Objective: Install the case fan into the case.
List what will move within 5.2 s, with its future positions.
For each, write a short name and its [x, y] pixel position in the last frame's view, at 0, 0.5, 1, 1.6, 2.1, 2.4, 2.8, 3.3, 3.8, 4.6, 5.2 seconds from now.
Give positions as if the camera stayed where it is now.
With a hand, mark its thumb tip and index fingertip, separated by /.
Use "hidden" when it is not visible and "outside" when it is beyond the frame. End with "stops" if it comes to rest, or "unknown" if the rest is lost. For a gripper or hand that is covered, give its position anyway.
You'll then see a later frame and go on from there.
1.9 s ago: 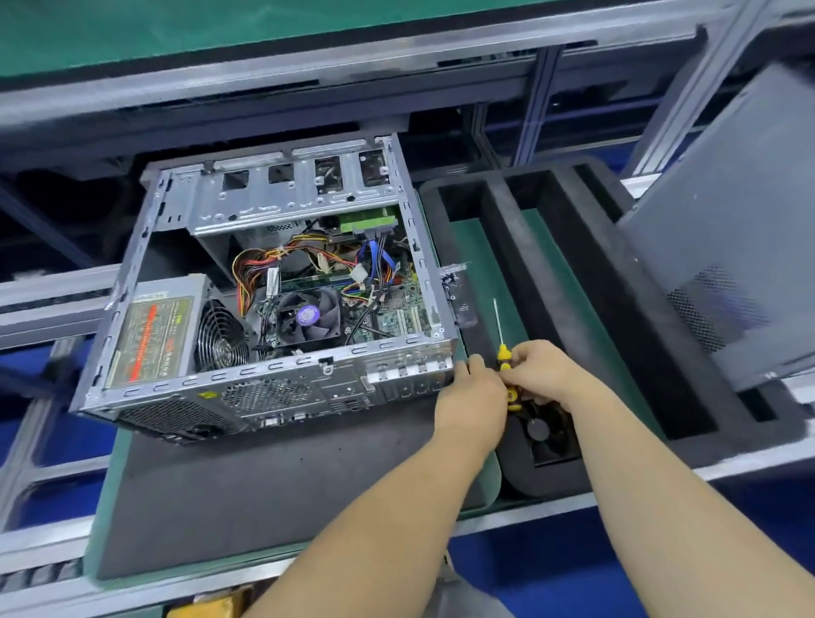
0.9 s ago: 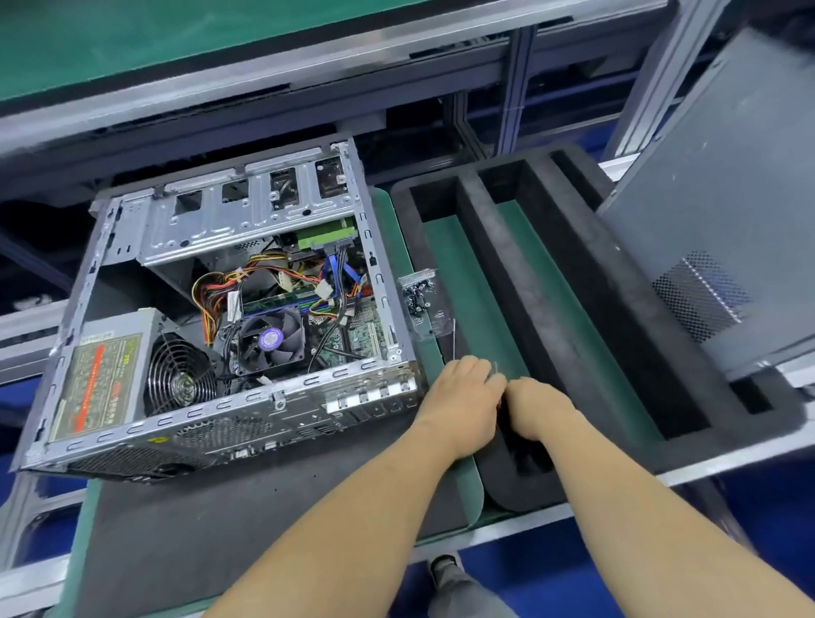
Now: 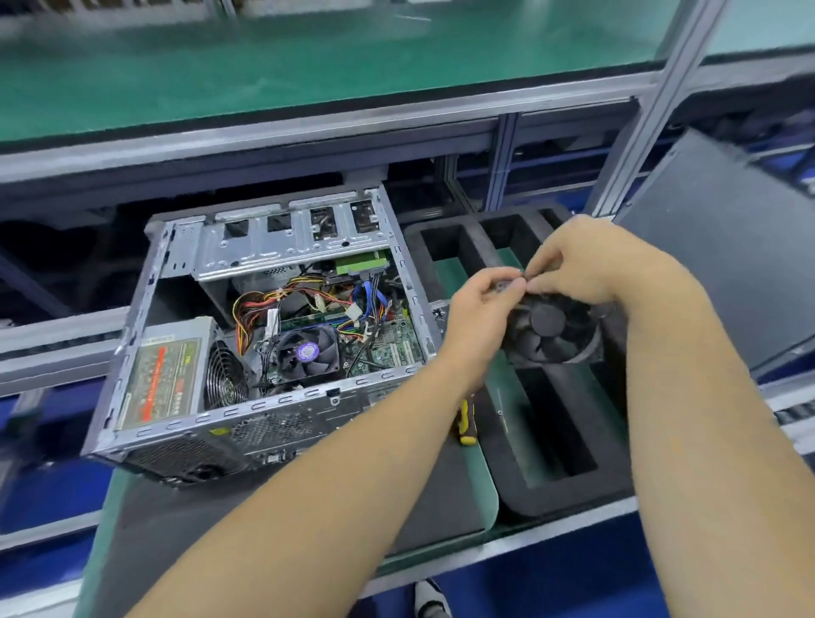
black square case fan: [550, 324] [307, 271] [277, 309] [283, 291] [292, 278] [298, 290] [302, 280] [300, 320] [291, 325] [301, 311] [308, 337]
left hand: [521, 287]/[525, 281] [278, 236]/[295, 240] [250, 279]/[255, 263] [267, 290]/[267, 267] [294, 291]/[281, 272] [275, 307]/[289, 277] [305, 320]/[273, 246] [267, 282]/[283, 284] [278, 279]/[278, 283] [305, 304]/[281, 280] [315, 319]/[304, 300]
right hand: [524, 286]/[523, 286] [354, 241]/[339, 248] [357, 268]/[354, 245] [310, 285]/[310, 286] [337, 257]/[335, 276] [336, 262]/[332, 280] [340, 274]/[343, 271] [337, 268]/[323, 276] [316, 274]/[327, 284] [362, 258]/[353, 266] [348, 288]/[332, 292]

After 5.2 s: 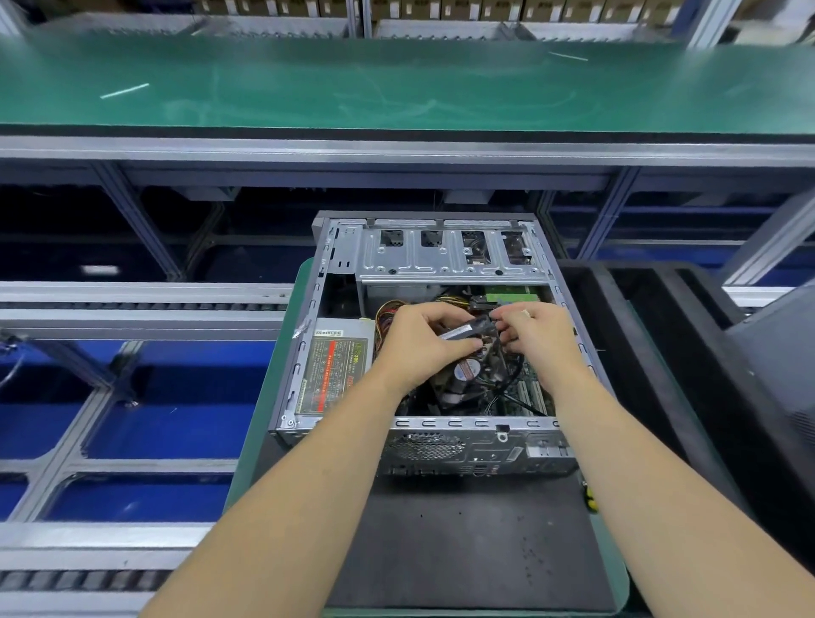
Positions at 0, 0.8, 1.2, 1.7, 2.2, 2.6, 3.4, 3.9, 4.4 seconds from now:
black square case fan: [467, 361] [475, 385] [458, 402] [445, 410] [448, 410] [437, 414] [441, 419] [454, 430] [455, 432]
left hand: [478, 345]/[475, 325] [490, 408]/[454, 380] [476, 422]/[443, 382] [496, 388]/[454, 398] [495, 386]/[472, 409] [484, 409]/[460, 423] [465, 409]/[466, 424] [461, 417]/[464, 437] [460, 415]/[453, 439]
right hand: [503, 319]/[488, 319] [501, 383]/[483, 385] [517, 409]/[514, 412] [495, 376]/[496, 387] [491, 407]/[491, 416] [487, 424]/[487, 429] [504, 412]/[490, 420] [487, 423]/[504, 429] [504, 431]/[498, 424]

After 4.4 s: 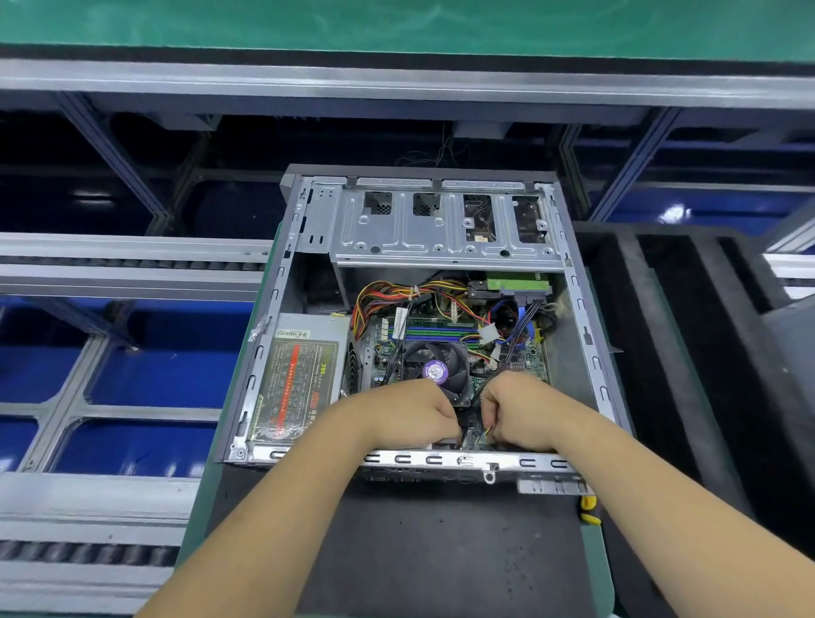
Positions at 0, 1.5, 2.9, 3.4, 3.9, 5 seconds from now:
left hand: [446, 430]/[439, 448] [448, 429]/[453, 438] [452, 429]/[443, 446] [453, 429]/[444, 445] [452, 429]/[454, 441] [452, 428]/[449, 438]
right hand: [497, 434]/[490, 431] [503, 418]/[485, 429] [502, 421]/[482, 432] [500, 421]/[483, 432] stops

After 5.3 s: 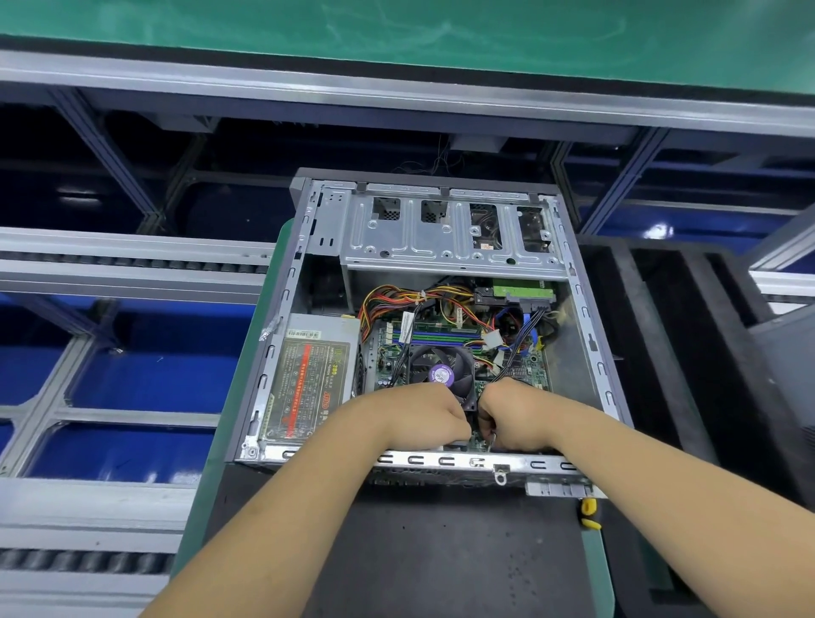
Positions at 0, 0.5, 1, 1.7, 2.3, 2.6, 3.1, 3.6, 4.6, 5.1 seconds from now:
left hand: [462, 433]/[457, 440] [464, 432]/[455, 442] [462, 431]/[444, 439] [459, 431]/[439, 432] [459, 433]/[438, 427] [459, 431]/[438, 428] [460, 430]/[458, 438] [462, 432]/[456, 440] [461, 431]/[440, 435] [460, 431]/[440, 432]

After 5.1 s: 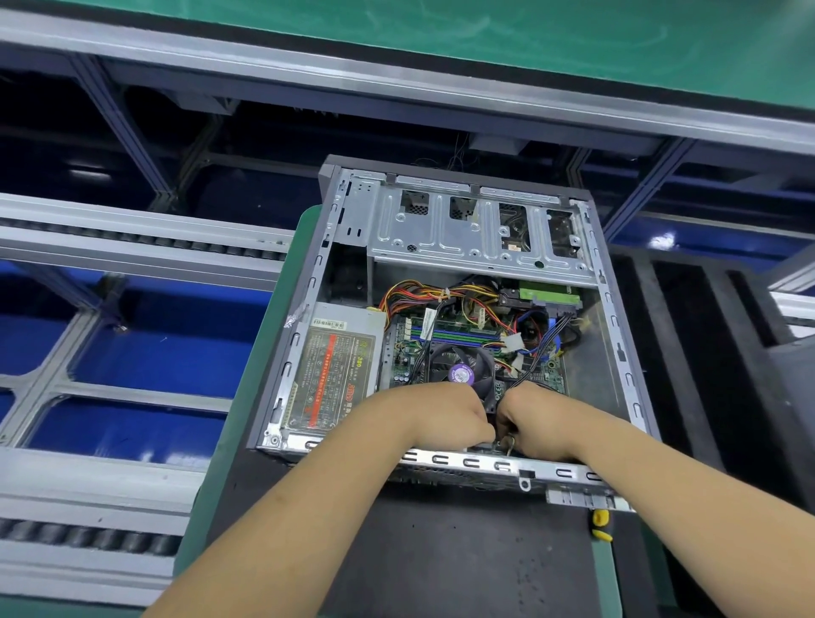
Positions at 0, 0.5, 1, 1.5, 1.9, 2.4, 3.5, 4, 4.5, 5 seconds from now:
left hand: [481, 433]/[461, 433] [481, 432]/[462, 437] [483, 431]/[470, 441] [482, 432]/[474, 440] [484, 435]/[480, 441] [480, 431]/[463, 435] stops
right hand: [520, 434]/[521, 441] [520, 435]/[522, 444] [506, 430]/[492, 429] [526, 433]/[509, 438] [539, 420]/[537, 431] [520, 422]/[529, 427] [517, 437]/[532, 433] stops

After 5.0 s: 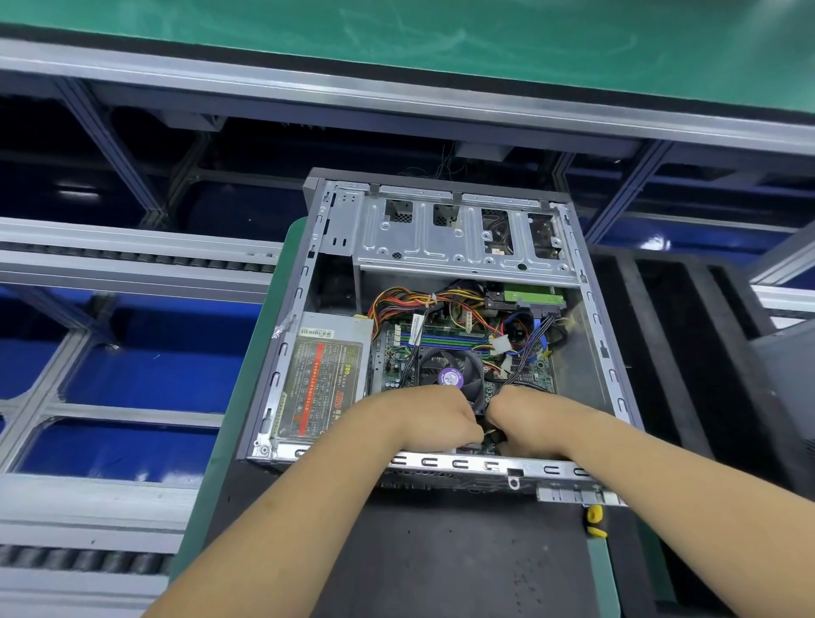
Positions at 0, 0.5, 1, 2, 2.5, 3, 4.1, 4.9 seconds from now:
left hand: [468, 436]/[450, 432] [470, 434]/[451, 434] [469, 435]/[449, 431] [469, 434]/[451, 435] [470, 435]/[450, 436] [470, 436]/[451, 432] [473, 434]/[467, 442] [472, 433]/[451, 449]
right hand: [507, 437]/[516, 435] [506, 436]/[516, 436] [506, 437]/[516, 437] [504, 437]/[511, 436] [503, 438]/[512, 436] [505, 442]/[516, 439] [511, 436]/[504, 434] [496, 456]/[498, 460]

